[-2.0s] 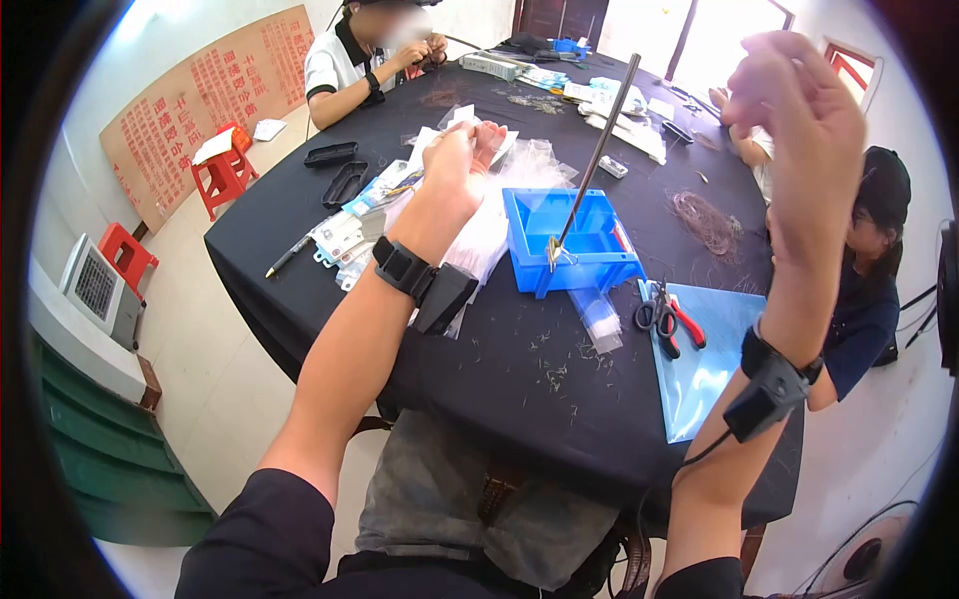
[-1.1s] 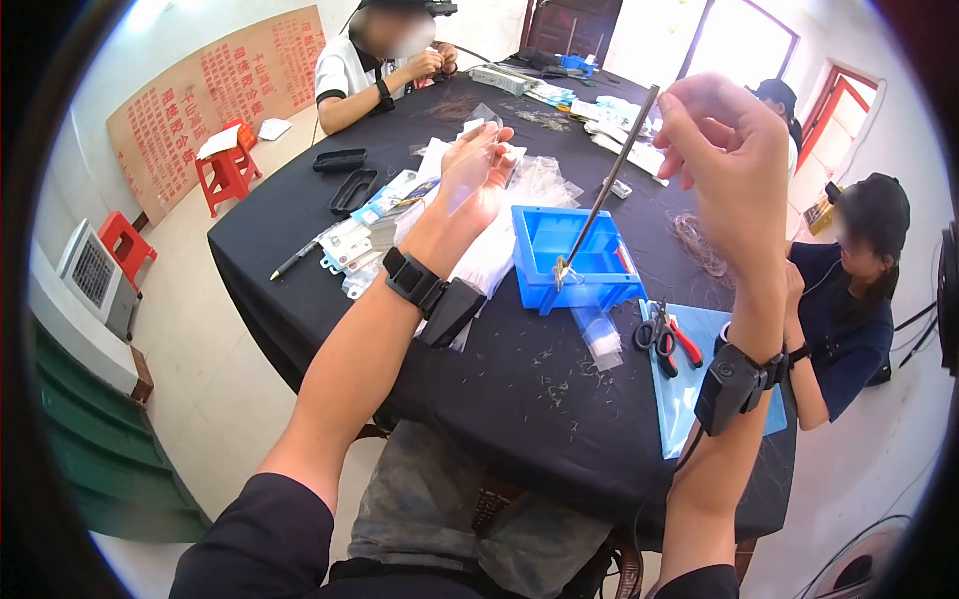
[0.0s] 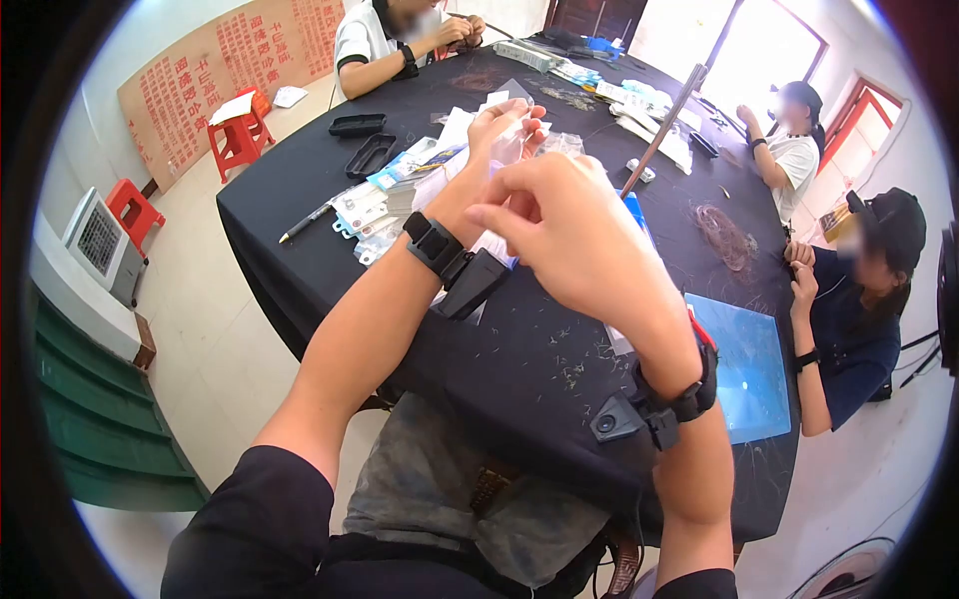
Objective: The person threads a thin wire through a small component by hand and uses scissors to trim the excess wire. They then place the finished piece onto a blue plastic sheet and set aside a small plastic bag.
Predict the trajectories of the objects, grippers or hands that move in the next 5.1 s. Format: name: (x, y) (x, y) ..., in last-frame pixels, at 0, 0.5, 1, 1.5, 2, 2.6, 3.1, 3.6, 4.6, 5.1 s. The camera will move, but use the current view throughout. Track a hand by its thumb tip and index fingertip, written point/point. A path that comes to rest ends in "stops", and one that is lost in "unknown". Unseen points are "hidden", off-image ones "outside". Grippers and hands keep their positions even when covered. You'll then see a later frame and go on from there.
long clear plastic bag: (508, 135) (497, 135) (508, 158) (526, 210) (527, 212) (532, 197) (525, 194) (527, 196) (517, 195) (541, 189)
thin wire with small hook: (470, 213) (609, 175) (649, 150) (643, 159) (654, 147) (651, 129) (612, 115) (608, 113) (618, 102) (708, 74)
left hand: (519, 101)/(520, 103) (508, 122)/(511, 119) (576, 83)/(584, 92) (627, 163)/(629, 173) (618, 161)/(626, 178) (600, 137)/(623, 170) (560, 69)/(612, 95) (594, 79)/(604, 117) (592, 81)/(599, 127) (597, 94)/(608, 134)
right hand: (479, 211)/(508, 210) (650, 144)/(620, 174) (702, 116)/(666, 143) (688, 115)/(656, 138) (714, 95)/(678, 110) (718, 86)/(694, 86) (642, 147)/(636, 123) (635, 132)/(625, 117) (641, 119)/(647, 102) (728, 70)/(724, 69)

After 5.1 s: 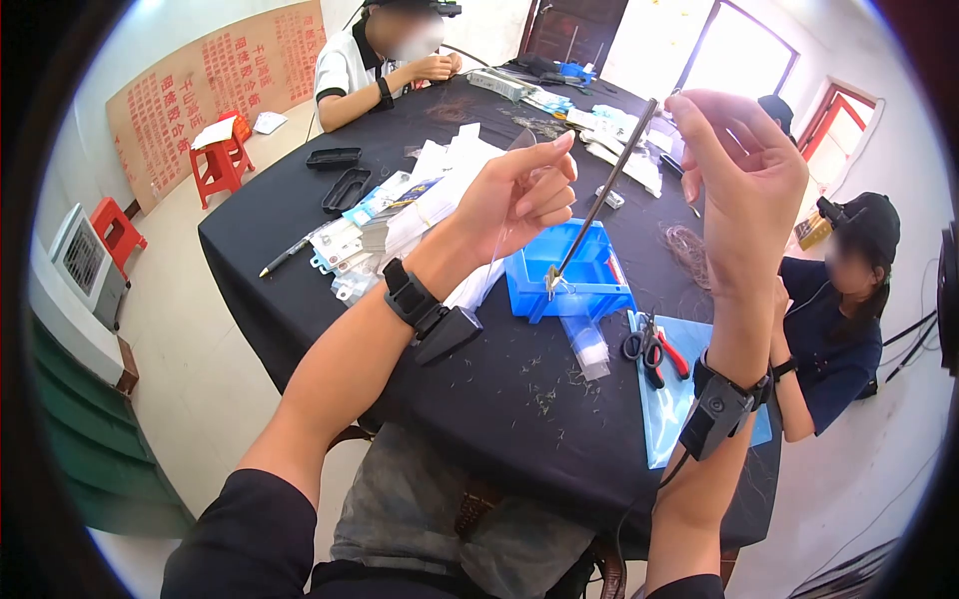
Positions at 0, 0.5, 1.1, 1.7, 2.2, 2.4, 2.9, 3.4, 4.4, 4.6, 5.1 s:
long clear plastic bag: (505, 228) (502, 223) (500, 223) (504, 225) (502, 227) (504, 225) (506, 224) (531, 173) (557, 163) (544, 135) (519, 142)
thin wire with small hook: (664, 108) (657, 110) (647, 116) (641, 113) (642, 124) (634, 137) hidden hidden hidden hidden hidden
left hand: (558, 133)/(569, 172) (559, 133)/(557, 171) (561, 136)/(561, 173) (562, 138)/(555, 177) (562, 140)/(571, 173) (561, 140)/(571, 173) (558, 137)/(576, 168) (531, 155)/(566, 120) (566, 147)/(560, 155) (572, 160)/(562, 163) (562, 151)/(543, 152)
right hand: (681, 105)/(679, 102) (669, 111)/(669, 109) (659, 120)/(659, 114) (651, 122)/(654, 120) (655, 129)/(653, 125) (649, 140)/(646, 137) (628, 177)/(636, 144) (614, 262)/(606, 240) (594, 274)/(579, 265) (593, 270)/(578, 248) (584, 267)/(563, 216)

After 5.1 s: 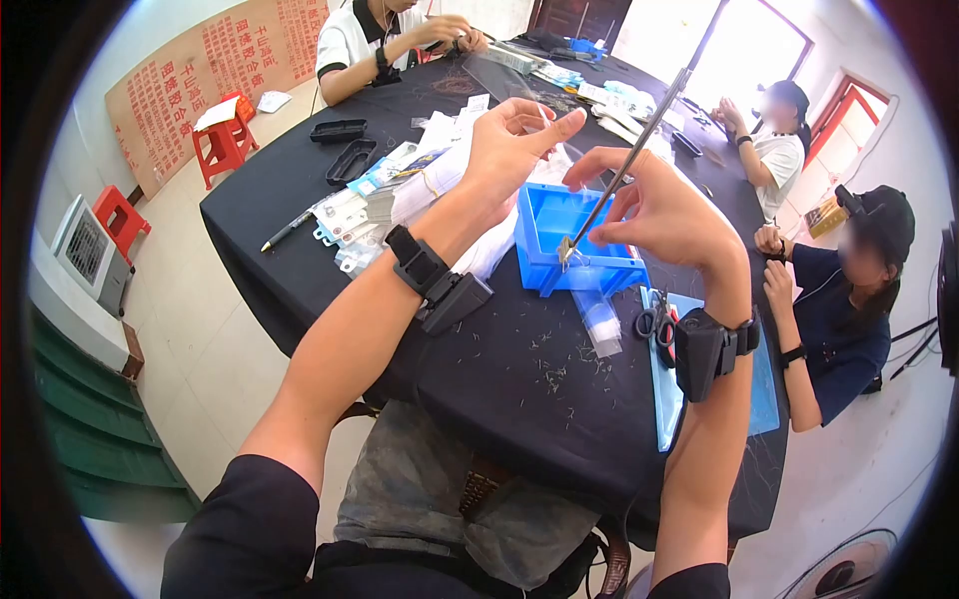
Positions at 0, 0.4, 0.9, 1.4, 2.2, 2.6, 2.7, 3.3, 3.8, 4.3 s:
long clear plastic bag: (532, 108) (586, 123) (547, 100) outside (686, 34) (685, 62) (684, 64) (678, 70) (653, 100) (632, 153)
left hand: (577, 117)/(557, 119) (602, 157)/(609, 151) (564, 133)/(574, 135) outside (691, 12)/(694, 11) (688, 34)/(696, 32) (693, 31)/(700, 31) (677, 52)/(691, 49) (648, 142)/(671, 119) (600, 212)/(621, 196)
right hand: (600, 237)/(578, 184) (608, 222)/(596, 164) (616, 220)/(610, 161) (610, 236)/(607, 190) (597, 233)/(582, 198) (594, 234)/(579, 198) (595, 234)/(580, 198) (600, 229)/(589, 200) (599, 237)/(591, 215) (702, 118)/(680, 88)

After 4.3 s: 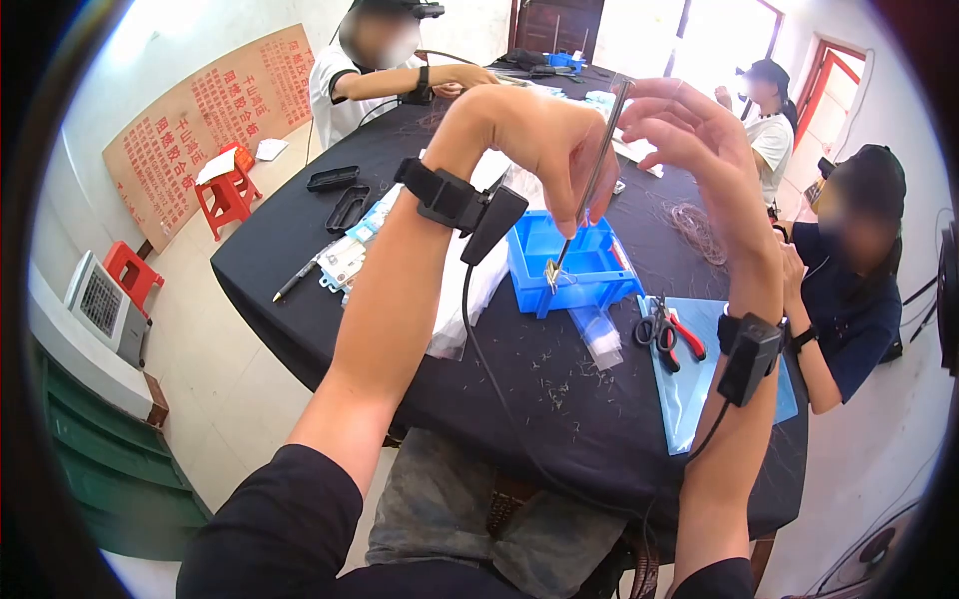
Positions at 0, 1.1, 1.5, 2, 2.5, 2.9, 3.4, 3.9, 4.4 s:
long clear plastic bag: (593, 172) (590, 162) (587, 167) (617, 145) (776, 57) (727, 213) (765, 236) (431, 297) (447, 312)
thin wire with small hook: hidden (623, 91) (617, 87) (701, 50) hidden hidden hidden hidden hidden
left hand: (569, 235)/(590, 215) (630, 139)/(626, 77) (634, 143)/(630, 72) (676, 28)/outside outside/(706, 23) (803, 82)/(785, 93) (802, 183)/(781, 121) (459, 217)/(475, 198) (468, 268)/(469, 240)
right hand: (650, 127)/(626, 101) (632, 106)/(627, 99) (623, 101)/(620, 92) (726, 54)/(724, 43) (900, 115)/(881, 72) (880, 115)/(842, 61) (817, 94)/(776, 39) (815, 84)/(797, 44) (804, 157)/(793, 118)

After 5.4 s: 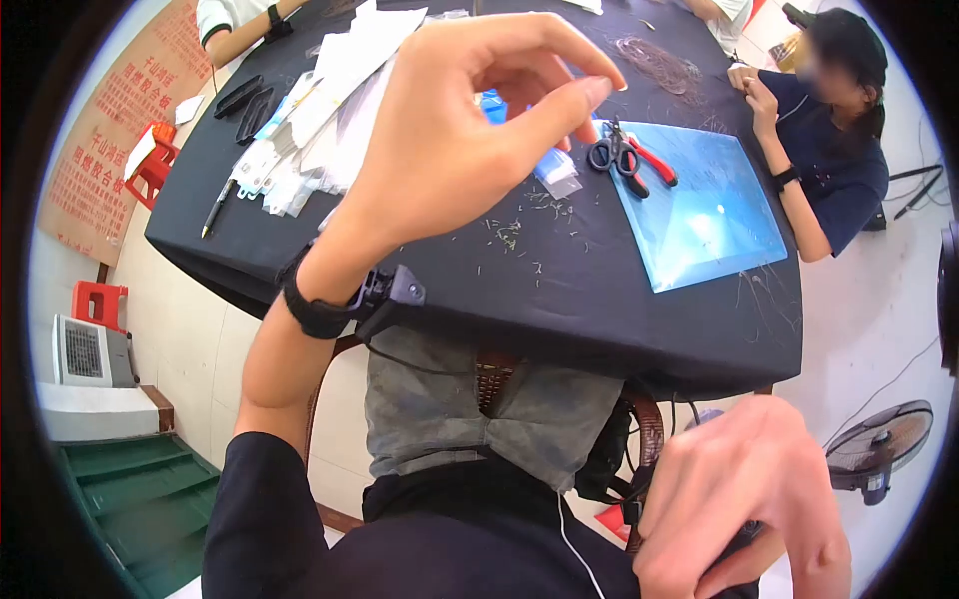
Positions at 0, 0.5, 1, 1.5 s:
thin wire with small hook: (620, 87) (677, 103) (659, 127) (655, 110)
left hand: (599, 94)/(614, 84) (667, 103)/(670, 102) (648, 126)/(657, 128) (642, 109)/(652, 114)
right hand: (684, 591)/outside (728, 193)/(732, 190) (730, 277)/(739, 273) (729, 219)/(728, 224)

